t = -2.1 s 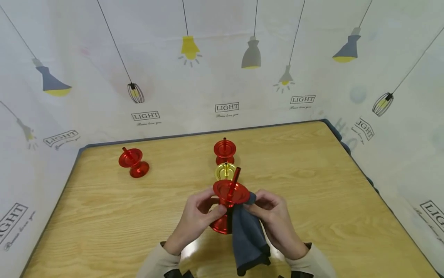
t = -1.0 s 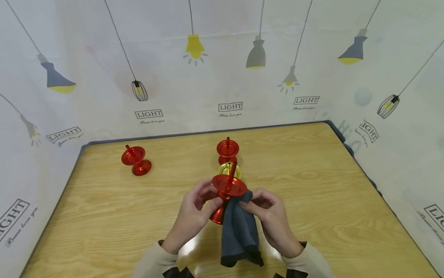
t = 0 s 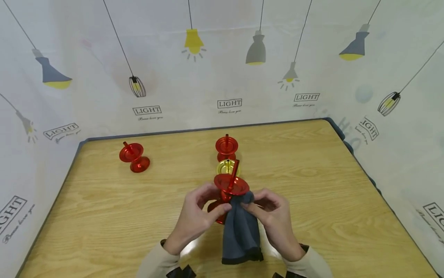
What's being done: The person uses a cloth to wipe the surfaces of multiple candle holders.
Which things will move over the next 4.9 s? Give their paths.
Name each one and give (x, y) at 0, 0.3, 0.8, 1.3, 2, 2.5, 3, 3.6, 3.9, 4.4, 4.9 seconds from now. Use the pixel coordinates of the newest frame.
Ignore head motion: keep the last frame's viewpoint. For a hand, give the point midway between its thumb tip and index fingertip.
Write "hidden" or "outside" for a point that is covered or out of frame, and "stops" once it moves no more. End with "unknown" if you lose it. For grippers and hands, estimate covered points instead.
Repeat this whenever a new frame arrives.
red metal candle holder: (227, 195) (227, 203) (228, 195) (229, 208) (228, 202) (225, 193) (224, 201) (224, 200) (221, 201) (221, 207) (193, 165)
dark blue-gray cloth: (241, 230) (247, 238) (242, 229) (249, 240) (243, 237) (239, 226) (244, 234) (241, 234) (241, 232) (242, 237) (247, 226)
left hand: (230, 194) (231, 198) (231, 193) (232, 200) (231, 196) (227, 192) (227, 195) (228, 196) (226, 197) (227, 202) (197, 163)

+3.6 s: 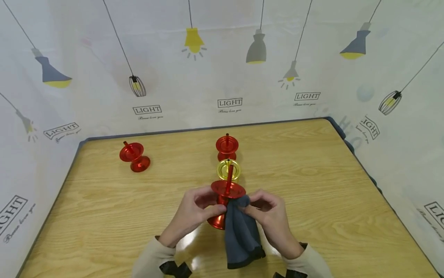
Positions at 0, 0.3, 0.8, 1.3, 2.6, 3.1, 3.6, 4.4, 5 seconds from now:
red metal candle holder: (224, 200) (222, 201) (221, 206) (193, 165) (198, 154) stops
red metal candle holder: (135, 157) (135, 157) (135, 157) (135, 157) (135, 157) (145, 162) (236, 203) (228, 213) (228, 208)
dark blue-gray cloth: (241, 233) (242, 232) (242, 237) (248, 225) (245, 234) (238, 236) (248, 226) (244, 236) (243, 230)
left hand: (229, 196) (227, 197) (228, 202) (197, 162) (139, 159) (154, 160) (228, 193) (233, 212) (233, 210)
right hand: (240, 200) (239, 200) (239, 203) (252, 196) (249, 208) (245, 207) (264, 199) (249, 205) (249, 201)

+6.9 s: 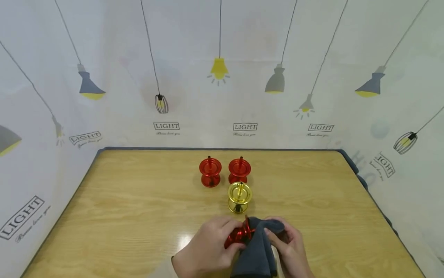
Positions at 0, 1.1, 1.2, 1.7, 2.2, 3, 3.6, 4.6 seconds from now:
red metal candle holder: (240, 233) (238, 240) (237, 242) (245, 232) (242, 240) (241, 240) (239, 253) (242, 249)
dark blue-gray cloth: (257, 251) (261, 255) (261, 256) (263, 251) (265, 253) (265, 255) (265, 261) (268, 260)
left hand: (244, 233) (246, 232) (244, 230) (250, 233) (250, 232) (249, 236) (246, 244) (252, 244)
right hand: (261, 220) (266, 224) (266, 225) (269, 221) (268, 223) (268, 225) (266, 232) (271, 231)

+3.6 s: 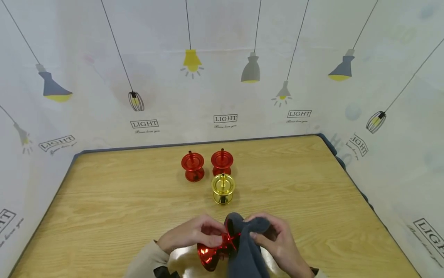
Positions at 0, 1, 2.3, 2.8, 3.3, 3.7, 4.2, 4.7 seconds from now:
red metal candle holder: (222, 244) (224, 240) (224, 229) (222, 222) (237, 233) (239, 227) (239, 230) (238, 226)
dark blue-gray cloth: (247, 249) (250, 248) (246, 246) (256, 237) (258, 236) (259, 229) (259, 239) (258, 229)
left hand: (228, 235) (234, 234) (232, 233) (226, 221) (240, 226) (240, 221) stops
right hand: (247, 221) (252, 220) (249, 214) (262, 211) (254, 220) (256, 215) (259, 215) (254, 215)

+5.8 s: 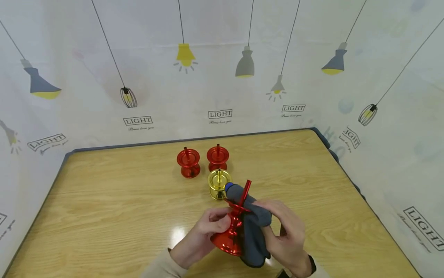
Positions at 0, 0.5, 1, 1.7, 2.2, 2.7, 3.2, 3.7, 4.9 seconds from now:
red metal candle holder: (234, 221) (238, 217) (241, 216) (243, 215) (236, 220) (239, 215) (242, 212) (237, 213) (241, 210)
dark blue-gray cloth: (253, 227) (257, 218) (260, 219) (263, 218) (254, 227) (258, 220) (259, 216) (255, 223) (257, 213)
left hand: (239, 214) (241, 213) (243, 211) (245, 212) (239, 212) (242, 211) (241, 206) (236, 207) (245, 205)
right hand: (256, 207) (256, 205) (259, 205) (262, 203) (258, 204) (258, 204) (260, 200) stops

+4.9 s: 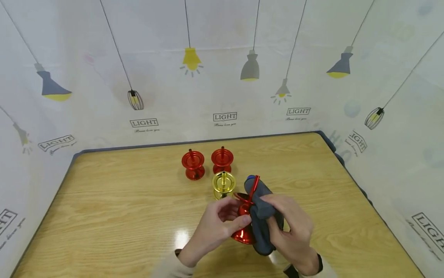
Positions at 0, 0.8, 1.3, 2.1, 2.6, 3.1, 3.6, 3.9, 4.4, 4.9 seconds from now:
red metal candle holder: (245, 212) (242, 216) (238, 209) (232, 201) (232, 200) (231, 200) (230, 199) (228, 203) stops
dark blue-gray cloth: (262, 215) (260, 218) (255, 215) (247, 205) (249, 205) (247, 205) (246, 200) (245, 206) (246, 205) (247, 210)
left hand: (249, 208) (246, 209) (241, 205) (232, 197) (231, 197) (234, 196) (232, 197) (232, 199) (230, 198) (229, 201)
right hand: (263, 201) (260, 203) (255, 193) (242, 183) (244, 180) (240, 182) (240, 181) (239, 183) (240, 185) (243, 184)

